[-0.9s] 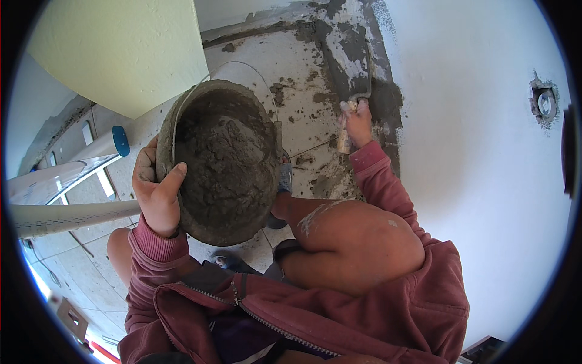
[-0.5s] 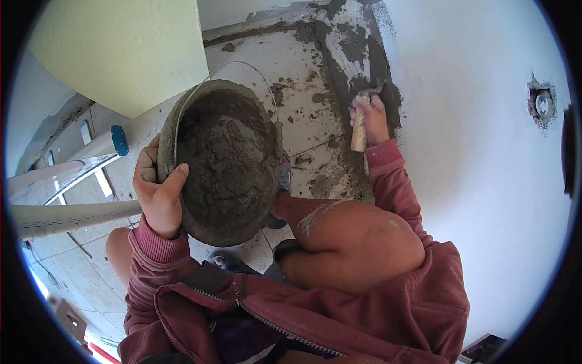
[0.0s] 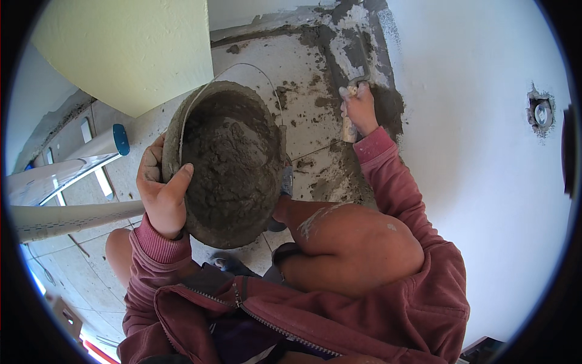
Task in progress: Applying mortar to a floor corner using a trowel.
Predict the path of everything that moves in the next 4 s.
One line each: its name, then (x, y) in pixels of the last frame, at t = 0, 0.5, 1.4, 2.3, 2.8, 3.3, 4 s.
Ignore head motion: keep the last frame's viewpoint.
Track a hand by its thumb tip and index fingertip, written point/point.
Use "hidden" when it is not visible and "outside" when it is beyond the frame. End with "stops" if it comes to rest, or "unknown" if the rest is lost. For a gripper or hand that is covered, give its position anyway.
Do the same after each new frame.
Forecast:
mortar bucket with wire handle: (225, 164) (224, 165) (237, 167) (218, 162) (216, 161) (221, 162) (222, 162)
wooden-handled trowel: (356, 84) (322, 116) (292, 160) (288, 139) (363, 99) (347, 70) (344, 76)
left hand: (184, 166)/(174, 135) (188, 157)/(176, 128) (224, 160)/(200, 129) (167, 158)/(161, 131) (172, 157)/(165, 131) (180, 162)/(171, 131) (183, 164)/(173, 133)
right hand: (343, 85)/(348, 86) (347, 143)/(347, 133) (320, 167)/(323, 160) (326, 146)/(325, 149) (365, 120)/(356, 114) (336, 74)/(339, 77) (335, 86)/(340, 83)

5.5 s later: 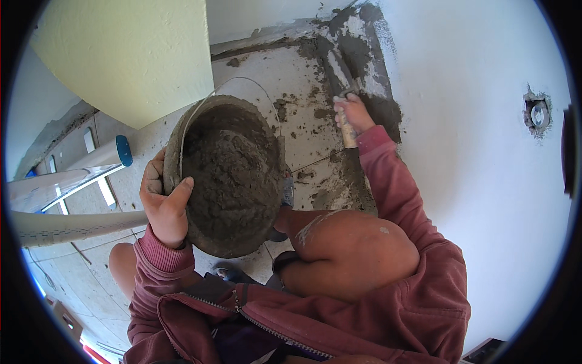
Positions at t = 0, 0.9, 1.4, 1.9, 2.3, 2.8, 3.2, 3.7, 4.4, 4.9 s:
wooden-handled trowel: (344, 93) (360, 118) (354, 87) (371, 85) (356, 83) (377, 85) (370, 92) (361, 84) (346, 116) (240, 178)
left hand: (185, 180)/(176, 149) (190, 179)/(179, 146) (197, 177)/(188, 142) stops
right hand: (337, 96)/(339, 99) (353, 123)/(353, 125) (345, 94)/(346, 98) (363, 90)/(362, 94) (351, 88)/(351, 92) (370, 92)/(370, 98) (360, 92)/(359, 98) (356, 87)/(354, 93) (336, 137)/(338, 134) (273, 193)/(265, 178)

